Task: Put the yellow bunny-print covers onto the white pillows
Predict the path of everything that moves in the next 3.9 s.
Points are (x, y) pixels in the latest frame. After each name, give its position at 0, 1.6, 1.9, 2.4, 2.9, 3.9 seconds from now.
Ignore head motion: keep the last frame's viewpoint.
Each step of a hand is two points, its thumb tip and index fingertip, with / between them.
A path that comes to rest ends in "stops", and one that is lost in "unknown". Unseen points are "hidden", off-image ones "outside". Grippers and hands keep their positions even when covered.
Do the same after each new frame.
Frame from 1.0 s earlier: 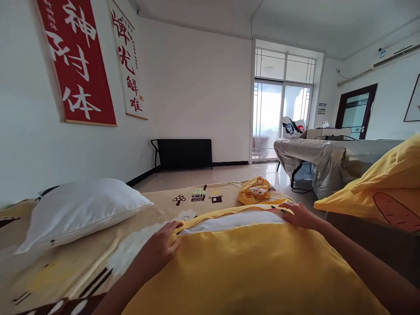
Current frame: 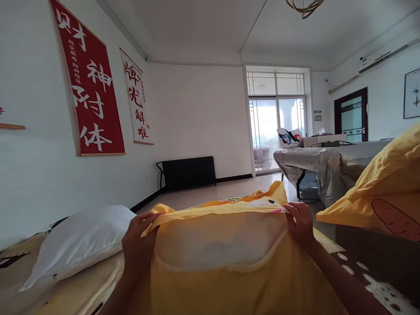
pillow in yellow bunny-print cover: (226, 258) (213, 298) (218, 292) (192, 299) (202, 292) (211, 278)
left hand: (160, 224)/(161, 217) outside (138, 300)/(137, 309) (142, 285)/(146, 287) (146, 280)/(142, 286) (157, 271)/(148, 281)
right hand: (289, 211)/(283, 208) (303, 246)/(312, 253) (303, 238)/(310, 243) (245, 253)/(238, 249) (139, 293)/(133, 296) (146, 290)/(143, 302)

